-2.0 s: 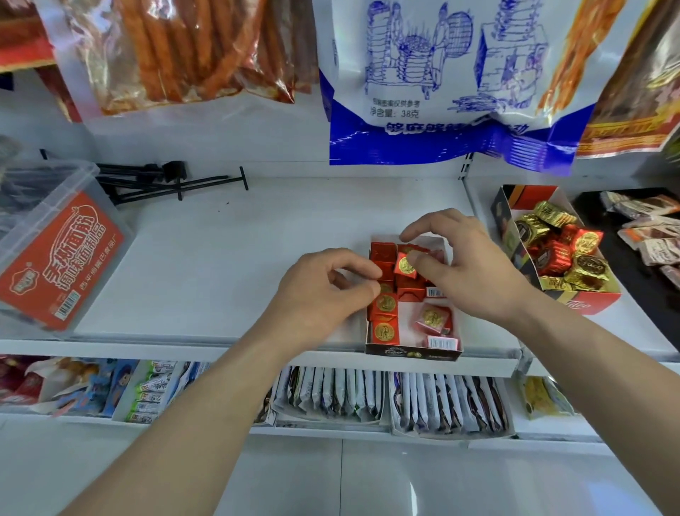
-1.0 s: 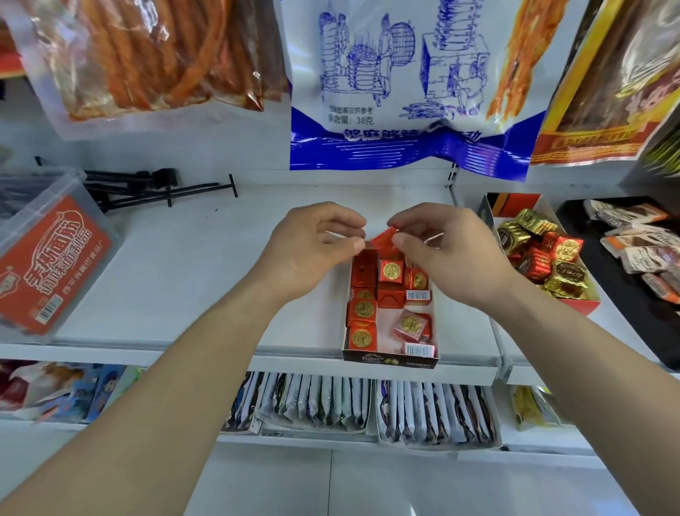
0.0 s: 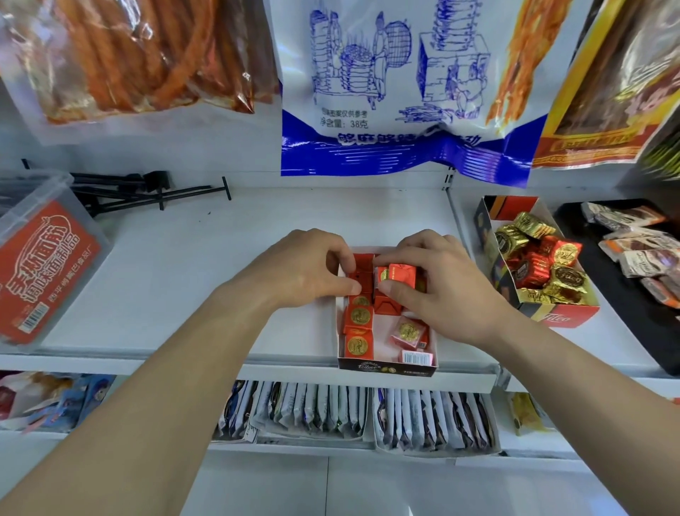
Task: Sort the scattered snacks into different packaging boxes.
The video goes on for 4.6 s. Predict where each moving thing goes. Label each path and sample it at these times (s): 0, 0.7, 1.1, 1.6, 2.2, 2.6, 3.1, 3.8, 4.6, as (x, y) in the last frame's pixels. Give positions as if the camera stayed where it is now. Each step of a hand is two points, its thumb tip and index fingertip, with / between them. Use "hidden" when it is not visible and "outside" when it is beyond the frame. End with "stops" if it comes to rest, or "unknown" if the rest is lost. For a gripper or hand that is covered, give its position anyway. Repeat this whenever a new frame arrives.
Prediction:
red cube candy with gold emblem: (361, 281) (361, 282) (365, 288) (365, 289) (382, 265) (356, 280) stops
left hand: (363, 286)/(356, 273) (361, 287)/(352, 271) (363, 294)/(361, 276) (362, 293)/(374, 272) (358, 276)/(366, 262) (353, 280)/(360, 286) (346, 284)/(359, 290) (359, 291)/(360, 298) (348, 298)/(362, 300)
right hand: (381, 281)/(371, 256) (383, 280)/(373, 254) (381, 281)/(374, 253) (382, 282)/(373, 255) (390, 263)/(390, 263) (395, 259)/(391, 245) (359, 325)/(357, 301) (354, 347)/(360, 303) (366, 323)/(360, 299)

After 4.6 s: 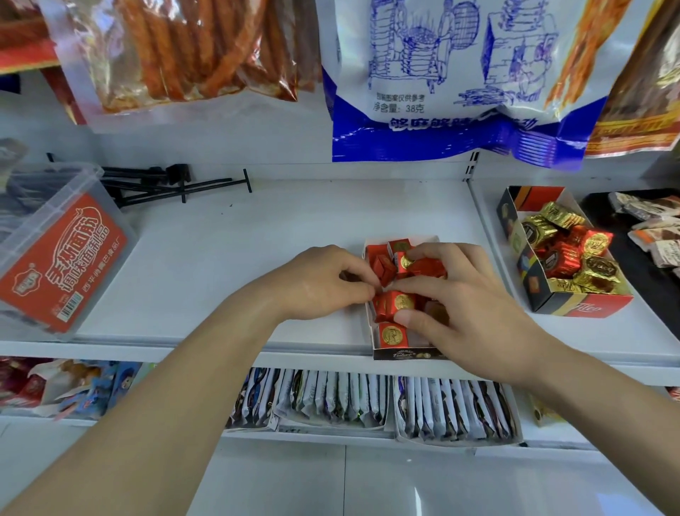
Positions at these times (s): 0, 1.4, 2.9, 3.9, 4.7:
red cube candy with gold emblem: (409, 262) (435, 254) (409, 247) (395, 264) (386, 284)
left hand: (376, 288)/(389, 290) (374, 248)/(375, 243) (401, 264)/(404, 224) (367, 265)/(376, 245) (378, 265)/(386, 263)
right hand: (398, 312)/(388, 289) (432, 259)/(430, 233) (424, 250)/(412, 221) (386, 276)/(396, 254) (416, 242)/(408, 233)

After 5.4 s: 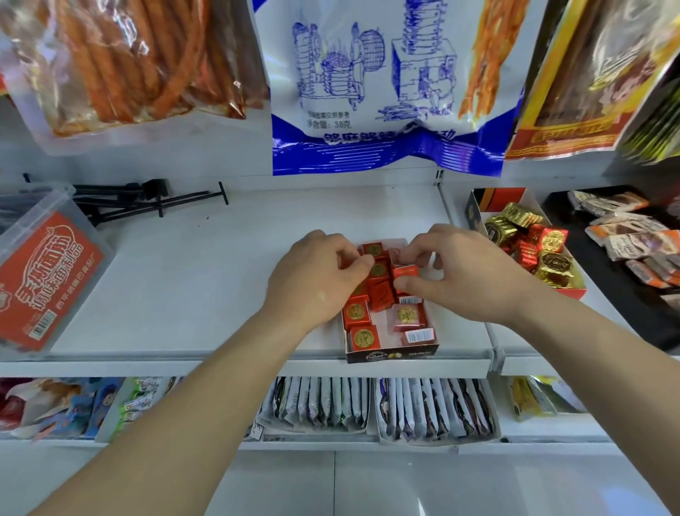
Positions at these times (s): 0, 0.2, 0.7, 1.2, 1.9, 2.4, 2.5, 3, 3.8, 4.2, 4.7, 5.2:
red cube candy with gold emblem: (405, 276) (405, 278) (424, 262) (425, 262) (409, 253) (401, 254) (399, 254) (384, 251) (394, 254) (400, 256) (377, 245) (351, 259)
red cube candy with gold emblem: hidden hidden hidden hidden hidden hidden hidden hidden (353, 258) (354, 263) (348, 245) (320, 264)
left hand: (375, 253)/(363, 259) (391, 261)/(366, 268) (390, 266)/(373, 254) (385, 266)/(376, 250) (382, 258)/(391, 235) (390, 268)/(385, 239) (386, 267)/(382, 241) (351, 253)/(358, 234) (360, 250)/(353, 244) (361, 255)/(356, 247) (352, 243)/(347, 234) (322, 261)/(314, 252)
right hand: (397, 276)/(398, 262) (400, 280)/(398, 259) (416, 267)/(419, 255) (423, 276)/(423, 244) (415, 267)/(404, 231) (400, 268)/(398, 235) (397, 271)/(394, 240) (382, 266)/(384, 236) (391, 261)/(396, 235) (396, 261)/(402, 237) (371, 252)/(377, 229) (350, 270)/(351, 256)

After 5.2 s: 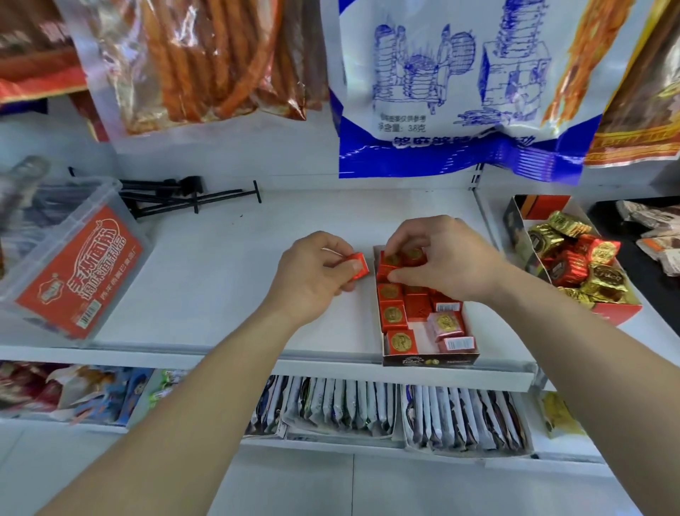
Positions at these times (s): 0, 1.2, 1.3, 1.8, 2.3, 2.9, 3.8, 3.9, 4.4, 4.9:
red cube candy with gold emblem: (357, 266) (361, 254) (362, 254) (363, 262) (365, 265) (372, 256) (405, 253) (401, 253) (392, 259) (396, 264)
red cube candy with gold emblem: (413, 256) (408, 264) (408, 265) (408, 258) (408, 259) (416, 266) (420, 247) (420, 248) (405, 256) (398, 246)
left hand: (359, 263)/(350, 254) (365, 254)/(357, 252) (367, 255)/(356, 252) (371, 273)/(369, 256) (372, 271)/(371, 255) (381, 267)/(371, 230) (415, 265)/(405, 240) (415, 267)/(400, 243) (414, 275)/(410, 232) (401, 263)/(399, 237)
right hand: (388, 274)/(389, 259) (403, 265)/(373, 257) (411, 253)/(386, 247) (409, 265)/(399, 248) (412, 258)/(412, 259) (414, 270)/(411, 252) (432, 238)/(425, 226) (427, 238)/(423, 231) (412, 250)/(414, 248) (406, 247)/(399, 234)

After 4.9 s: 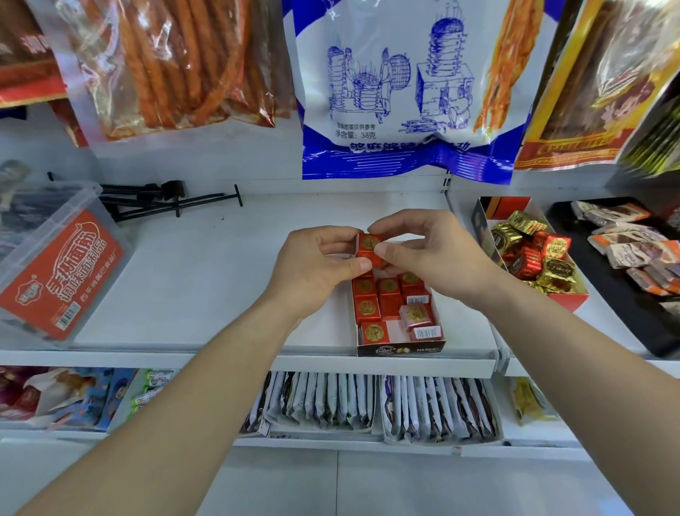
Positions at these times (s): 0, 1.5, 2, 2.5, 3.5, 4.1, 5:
red cube candy with gold emblem: (370, 245) (388, 248) (391, 251) (424, 278) (389, 322) (395, 331) (396, 329)
left hand: (372, 260)/(369, 235) (353, 257)/(365, 252) (384, 271)/(367, 242) (397, 329)/(371, 253) (361, 322)/(366, 285) (365, 323)/(370, 292) (390, 301)/(397, 291)
right hand: (376, 245)/(370, 233) (379, 253)/(385, 228) (384, 259)/(387, 230) (424, 294)/(421, 258) (394, 340)/(381, 307) (392, 331)/(381, 325) (427, 354)/(429, 336)

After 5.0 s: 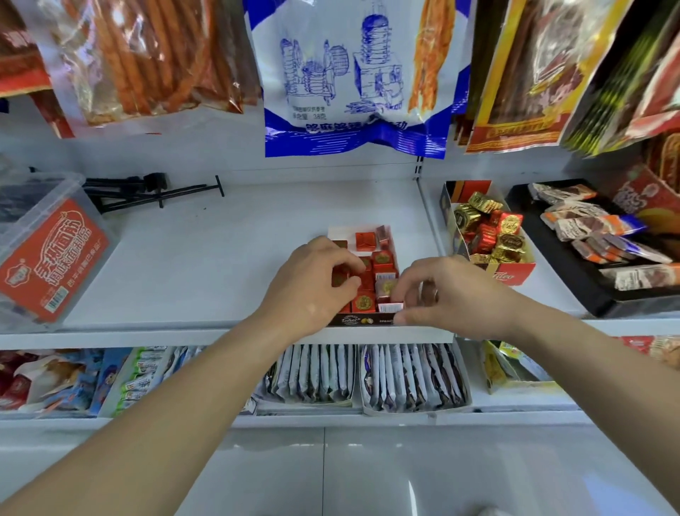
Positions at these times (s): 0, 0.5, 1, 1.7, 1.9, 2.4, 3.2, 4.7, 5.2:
pink cube candy with gold emblem: (387, 286) (389, 286) (390, 288) (417, 250) (427, 290) (436, 268) (399, 251) (411, 254) (405, 251)
pink cube candy with barcode: (390, 307) (390, 307) (390, 307) (395, 307) (395, 305) (377, 268) (384, 262) hidden hidden
left hand: (360, 275)/(366, 266) (365, 264)/(364, 265) (374, 263)/(373, 261) (413, 313)/(404, 295) (410, 312)/(404, 288) (387, 270)/(394, 267) (381, 269)/(385, 242) (375, 270)/(371, 265) (381, 280)/(377, 273)
right hand: (391, 320)/(393, 304) (397, 284)/(397, 283) (390, 293)/(390, 276) (421, 254)/(427, 247) (432, 291)/(437, 287) (455, 267)/(443, 259) (417, 254)/(405, 240) (413, 247)/(412, 240) (407, 243)/(407, 238)

